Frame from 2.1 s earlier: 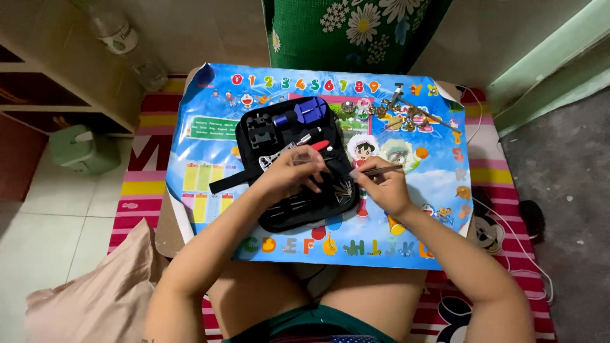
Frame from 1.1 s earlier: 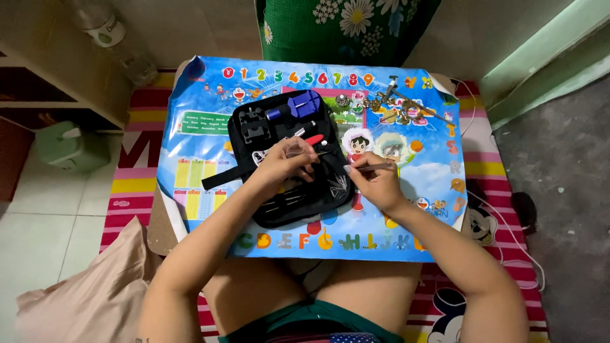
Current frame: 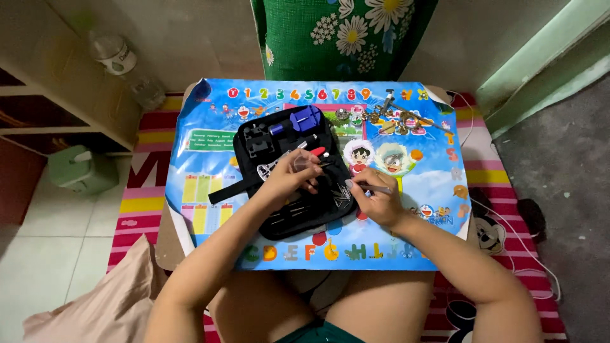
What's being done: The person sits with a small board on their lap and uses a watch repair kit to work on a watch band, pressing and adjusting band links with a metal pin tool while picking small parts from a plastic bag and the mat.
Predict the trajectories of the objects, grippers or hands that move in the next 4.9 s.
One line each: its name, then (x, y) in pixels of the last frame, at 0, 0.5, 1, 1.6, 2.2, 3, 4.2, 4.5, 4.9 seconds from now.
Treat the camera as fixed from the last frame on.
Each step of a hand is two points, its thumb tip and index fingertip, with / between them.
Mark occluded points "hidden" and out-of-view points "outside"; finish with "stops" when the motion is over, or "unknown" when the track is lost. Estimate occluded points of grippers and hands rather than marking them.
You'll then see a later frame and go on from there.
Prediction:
metal tweezers: (369, 188) (365, 183) (372, 185) (367, 182) (368, 155) (371, 171) (373, 180) (383, 164) (382, 163)
small clear plastic container: (300, 165) (301, 165) (304, 164) (304, 165) (306, 169) (283, 155) (236, 122) (233, 120) (230, 118)
left hand: (320, 171)/(317, 161) (320, 172)/(317, 160) (321, 172)/(318, 161) (321, 173)/(320, 165) (323, 178)/(325, 169) (301, 156)/(303, 151) (257, 123)/(251, 113) (257, 122)/(246, 114) (253, 118)/(243, 112)
right hand: (348, 180)/(352, 184) (347, 180)/(350, 177) (351, 178)/(351, 178) (348, 179)/(345, 178) (349, 149)/(351, 148) (351, 170)/(355, 167) (351, 176)/(353, 173) (361, 164)/(363, 163) (357, 163)/(359, 159)

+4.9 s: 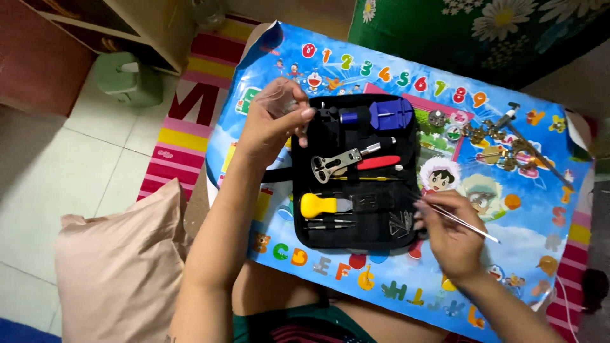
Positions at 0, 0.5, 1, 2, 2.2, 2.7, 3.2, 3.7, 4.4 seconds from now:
metal tweezers: (456, 219) (329, 188) (363, 181) (387, 182) (419, 181) (396, 166) (353, 178) (319, 217) (319, 207)
small clear plastic container: (282, 101) (292, 105) (299, 109) (311, 127) (323, 147) (342, 162) (292, 101) (281, 92) (282, 92)
left hand: (311, 111)/(300, 97) (315, 114)/(309, 101) (321, 117)/(319, 105) (329, 133)/(332, 120) (340, 146)/(343, 134) (358, 175)/(363, 167) (320, 107)/(319, 99) (302, 90)/(302, 83) (304, 92)/(304, 84)
right hand: (421, 205)/(426, 201) (307, 183)/(311, 185) (340, 179)/(341, 183) (356, 188)/(356, 192) (375, 183)/(375, 188) (367, 156)/(369, 159) (329, 176)/(337, 178) (306, 203)/(308, 205) (307, 198)/(310, 200)

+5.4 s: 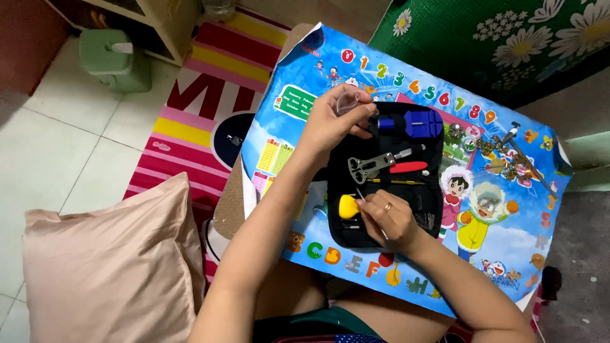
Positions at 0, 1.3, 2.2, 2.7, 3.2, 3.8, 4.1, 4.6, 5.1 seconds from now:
metal tweezers: (372, 212) (371, 223) (355, 241) (431, 230) (469, 214) (466, 204) (469, 206) (471, 207) (465, 209)
small clear plastic container: (347, 103) (351, 107) (353, 110) (397, 156) (402, 181) (404, 194) (398, 188) (398, 190) (402, 195)
left hand: (373, 106)/(369, 99) (376, 113)/(373, 105) (376, 115)/(373, 108) (417, 170)/(416, 161) (421, 199)/(422, 187) (416, 214)/(419, 208) (415, 204)/(416, 202) (416, 210)/(416, 205) (416, 215)/(417, 207)
right hand: (356, 202)/(358, 206) (341, 229)/(343, 230) (340, 235)/(341, 233) (421, 234)/(427, 231) (506, 202)/(468, 204) (453, 199)/(456, 199) (457, 200)/(460, 204) (460, 199)/(462, 202) (450, 199)/(453, 206)

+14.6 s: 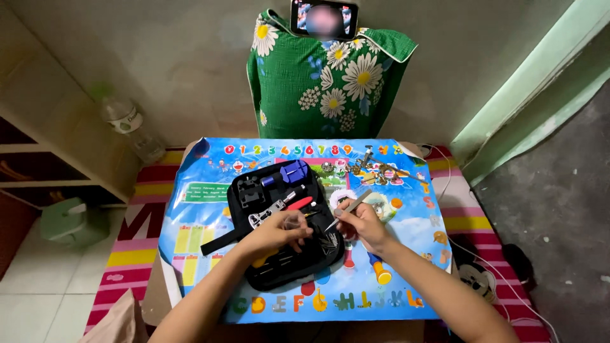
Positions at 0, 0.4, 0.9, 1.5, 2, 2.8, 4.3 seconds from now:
metal tweezers: (348, 210) (349, 209) (347, 211) (355, 214) (354, 220) (359, 214) (357, 223)
small clear plastic container: (293, 222) (291, 221) (288, 220) (290, 223) (290, 227) (299, 232) (302, 237)
left hand: (310, 233)/(306, 232) (309, 232)/(307, 230) (308, 231)/(306, 229) (306, 234)/(307, 231) (307, 237)/(308, 234) (313, 245)/(316, 237) (317, 256)/(318, 241)
right hand: (336, 212)/(337, 216) (336, 211)/(337, 215) (337, 215)/(336, 216) (338, 218)/(342, 224) (335, 223)/(336, 230) (341, 219)/(344, 223) (339, 226)/(341, 224)

